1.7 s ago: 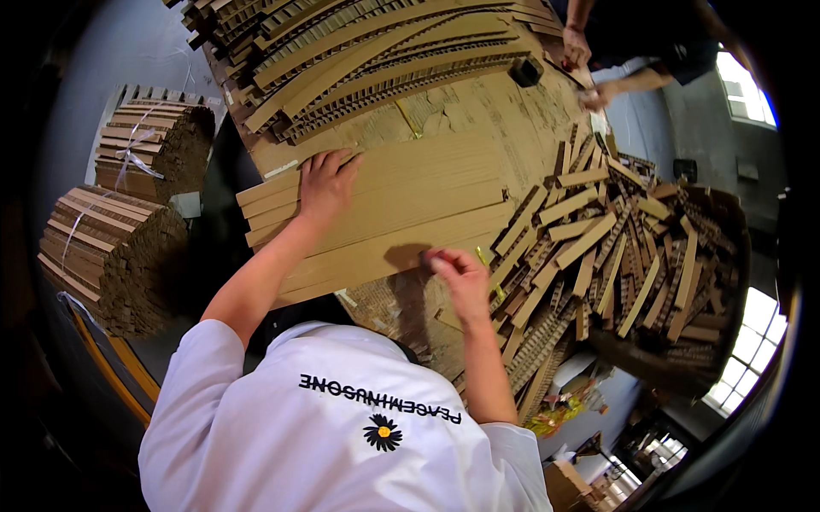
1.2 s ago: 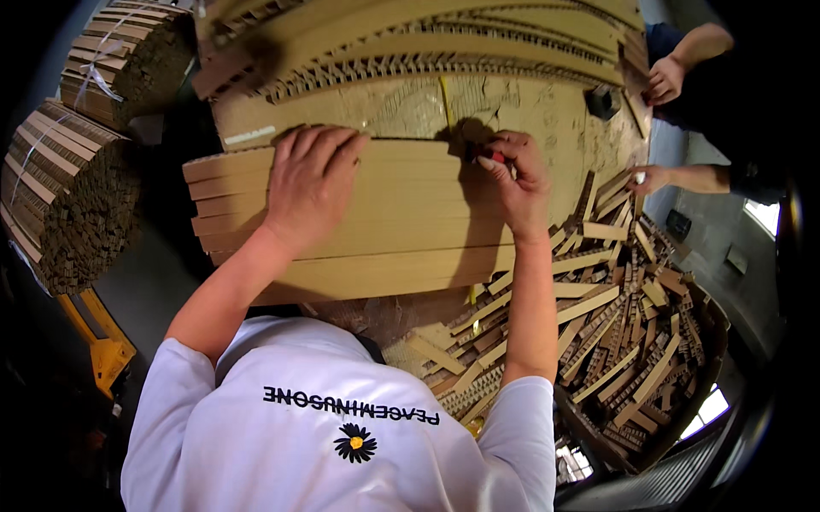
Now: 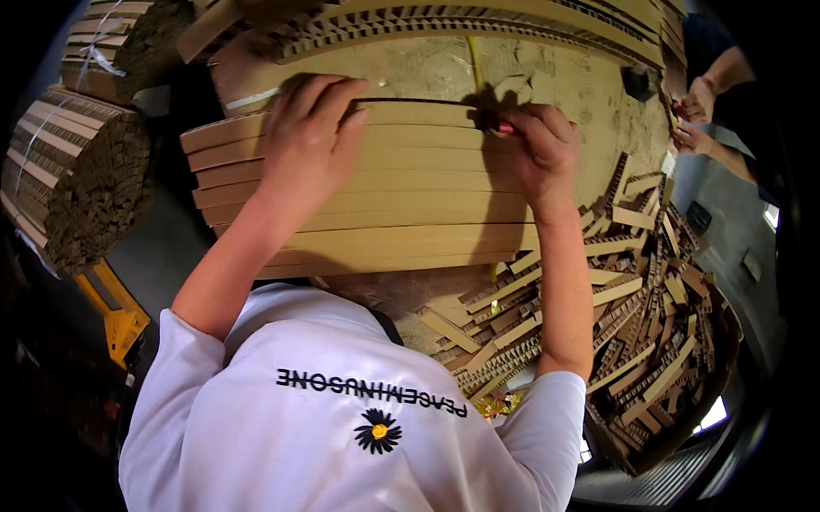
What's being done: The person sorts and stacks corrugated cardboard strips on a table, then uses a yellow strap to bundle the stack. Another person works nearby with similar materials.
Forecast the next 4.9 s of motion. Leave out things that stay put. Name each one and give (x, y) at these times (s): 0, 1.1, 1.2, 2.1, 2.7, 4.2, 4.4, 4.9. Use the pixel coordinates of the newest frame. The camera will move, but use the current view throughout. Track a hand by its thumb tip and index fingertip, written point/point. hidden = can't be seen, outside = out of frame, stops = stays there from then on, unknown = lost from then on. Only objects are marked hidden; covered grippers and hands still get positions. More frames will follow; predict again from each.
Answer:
small red and black hand stamp: (495, 123) (511, 156) (508, 146) (491, 144) (487, 144) (487, 165) stops
long cardboard strip: (378, 113) (386, 94) (386, 92) (451, 77) hidden hidden hidden hidden
long cardboard strip: (378, 136) (378, 136) (378, 136) (378, 136) (402, 137) (409, 109) (409, 110) (398, 120)
left hand: (356, 116)/(359, 95) (196, 117)/(203, 111) (189, 117)/(197, 111) (107, 123)/(121, 98) (333, 132)/(334, 119) (240, 171)/(244, 108) (228, 180)/(235, 117) (224, 182)/(236, 126)
right hand: (510, 132)/(509, 120) (516, 162)/(520, 152) (511, 155)/(515, 145) (495, 148)/(498, 142) (494, 147)/(500, 140) (488, 168)/(499, 162) stops

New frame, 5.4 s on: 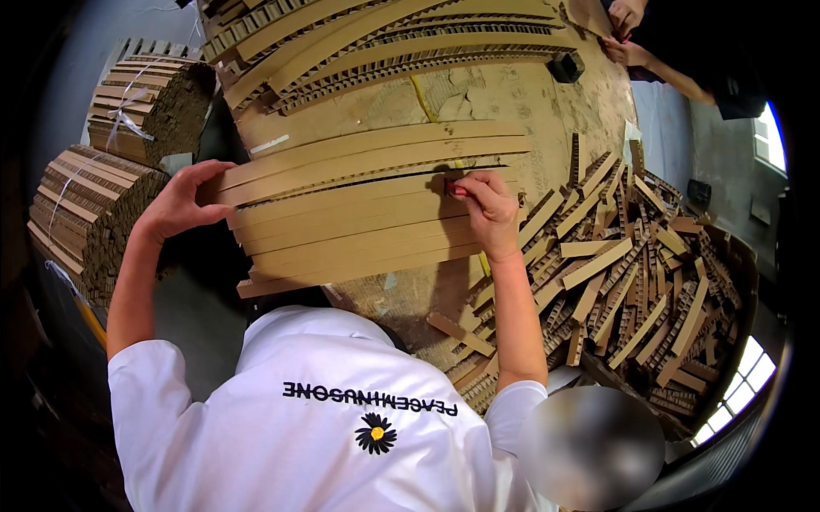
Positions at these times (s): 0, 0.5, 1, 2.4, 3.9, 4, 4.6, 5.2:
small red and black hand stamp: (455, 189) (442, 181) (443, 180) (439, 198) (456, 187) (471, 187) (443, 210) (439, 211)
long cardboard strip: (372, 140) (397, 13) outside hidden hidden hidden hidden hidden
long cardboard strip: (374, 161) (405, 45) outside hidden hidden hidden hidden hidden
long cardboard strip: (374, 196) (374, 196) (374, 196) (375, 190) (374, 190) (377, 187) outside hidden
left hand: (226, 212)/(234, 171) (180, 180)/(179, 116) (237, 14)/outside (302, 203)/(296, 192) (255, 194)/(249, 198) (252, 192)/(247, 196) unknown
right hand: (459, 191)/(461, 183) (450, 188)/(449, 181) (448, 182)/(449, 178) (446, 199)/(446, 193) (468, 197)/(473, 188) (479, 195)/(485, 187) (448, 215)/(449, 207) (444, 213)/(446, 208)

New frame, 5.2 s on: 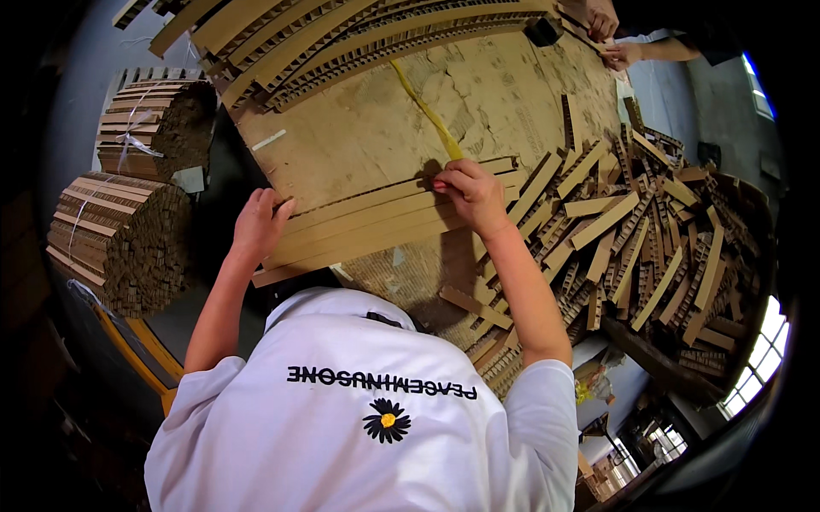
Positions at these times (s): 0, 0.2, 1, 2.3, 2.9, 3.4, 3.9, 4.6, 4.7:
small red and black hand stamp: (437, 184) (438, 178) (489, 170) (444, 199) (446, 195) (460, 206) (441, 213) stops
long cardboard strip: (393, 214) (393, 214) (393, 214) (390, 212) (387, 207) (433, 163) (490, 111) stops
left hand: (292, 205)/(277, 207) (295, 211)/(288, 207) (255, 190)/(246, 190) (294, 236)/(288, 237) (294, 227)/(284, 229) (232, 161)/(227, 160) (290, 239)/(286, 240) (297, 249)/(291, 247) (298, 249)/(290, 247)
right hand: (442, 186)/(443, 180) (441, 187)/(442, 184) (493, 177)/(497, 169) (450, 201)/(450, 196) (452, 197)/(453, 192) (464, 213)/(465, 206) (449, 218)/(448, 211) stops

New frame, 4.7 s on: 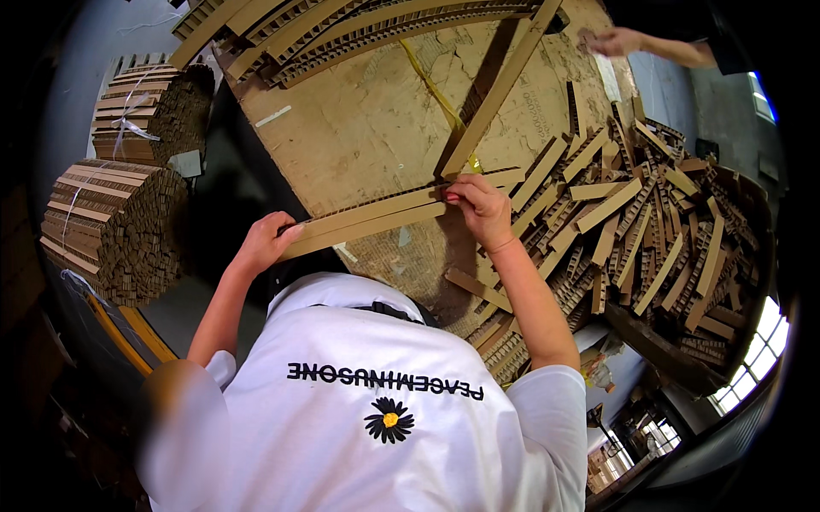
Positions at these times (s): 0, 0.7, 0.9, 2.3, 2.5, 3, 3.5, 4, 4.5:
small red and black hand stamp: (450, 196) (464, 208) (460, 206) (539, 265) (501, 261) (477, 270) (513, 371) (501, 363) (488, 420)
long cardboard strip: (391, 207) (396, 203) (398, 203) (448, 125) (481, 71) (470, 29) (409, 40) stops
long cardboard strip: (393, 223) (398, 221) (400, 220) (464, 144) (496, 86) (492, 49) (437, 72) stops
bunch of cardboard strips: hidden hidden hidden (535, 342) (535, 342) (535, 342) (535, 342) (505, 329) (498, 375)
left hand: (299, 229)/(291, 228) (328, 248)/(319, 205) (337, 250)/(334, 206) (387, 213)/(378, 176) (468, 135)/(448, 93) (413, 134)/(416, 71) (472, 243)/(464, 233) (489, 341)/(472, 328) (491, 399)/(478, 399)
right hand: (454, 197)/(454, 190) (474, 212)/(469, 204) (467, 212)/(465, 204) (541, 264)/(543, 257) (504, 262)/(501, 259) (474, 265)/(475, 262) (517, 377)/(517, 370) (508, 366)/(507, 359) (497, 423)/(495, 416)

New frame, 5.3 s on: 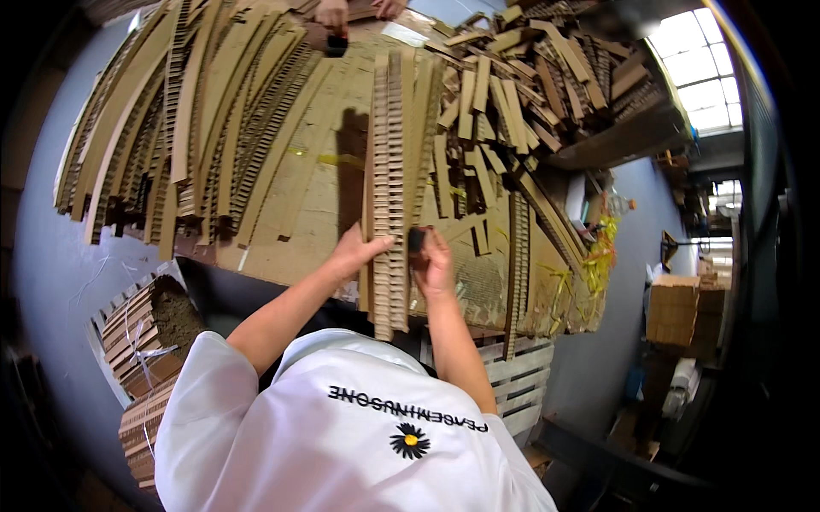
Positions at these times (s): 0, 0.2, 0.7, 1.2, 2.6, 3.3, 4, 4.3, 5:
small red and black hand stamp: (418, 239) (407, 238) (414, 142) (435, 157) (431, 169) (430, 169) (429, 169) (426, 172) (411, 203)
long cardboard strip: (307, 147) (307, 147) (307, 147) (307, 147) (307, 147) (315, 145) (336, 173) stops
bunch of cardboard strips: (397, 192) (370, 204) (372, 191) (373, 194) (375, 192) (371, 194) stops
left hand: (390, 240)/(385, 219) (354, 232)/(326, 211) (370, 216)/(338, 177) (358, 209)/(327, 182) (344, 183)/(332, 169) (320, 186)/(316, 174) (312, 191)/(307, 181) (350, 242)/(348, 233) (354, 237)/(348, 228)
right hand: (428, 233)/(421, 229) (417, 236)/(412, 234) (425, 138)/(417, 137) (444, 153)/(438, 148) (439, 162)/(435, 161) (438, 163)/(435, 163) (437, 163)/(433, 162) (435, 166)/(431, 167) (418, 196)/(415, 199)

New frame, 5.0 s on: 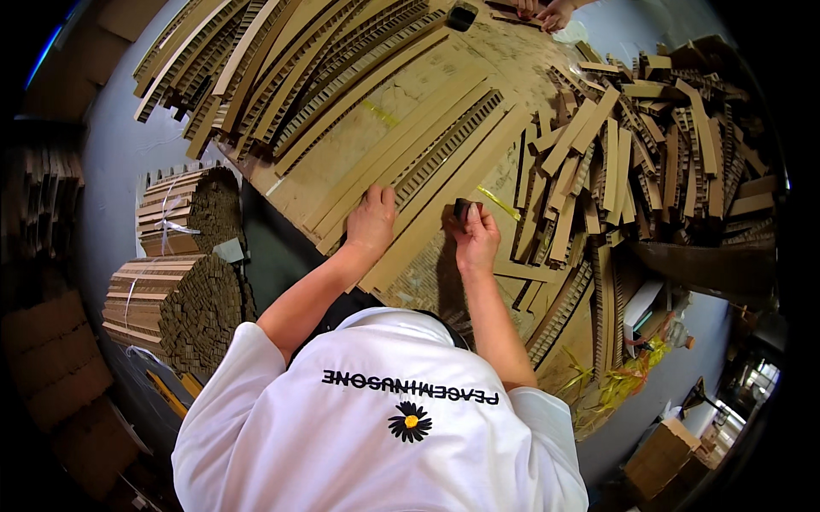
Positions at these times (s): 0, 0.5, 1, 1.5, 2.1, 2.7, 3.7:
small red and black hand stamp: (463, 210) (461, 209) (461, 208) (438, 212) (430, 220) (484, 166) (473, 16)
long cardboard strip: (382, 143) (382, 143) (379, 122) (377, 134) (370, 133) (380, 117) (396, 125)
bunch of cardboard strips: (429, 179) (430, 180) (409, 181) (409, 181) (411, 176) (414, 165) (433, 186)
left hand: (389, 215)/(386, 204) (412, 210)/(408, 197) (355, 156)/(352, 132) (355, 161)/(356, 139) (297, 248)/(325, 245) (385, 146)/(356, 120) (390, 163)/(367, 136)
right hand: (474, 207)/(469, 207) (472, 206)/(467, 208) (470, 203)/(465, 203) (448, 205)/(443, 203) (438, 211)/(436, 215) (491, 163)/(489, 160) (476, 13)/(481, 8)

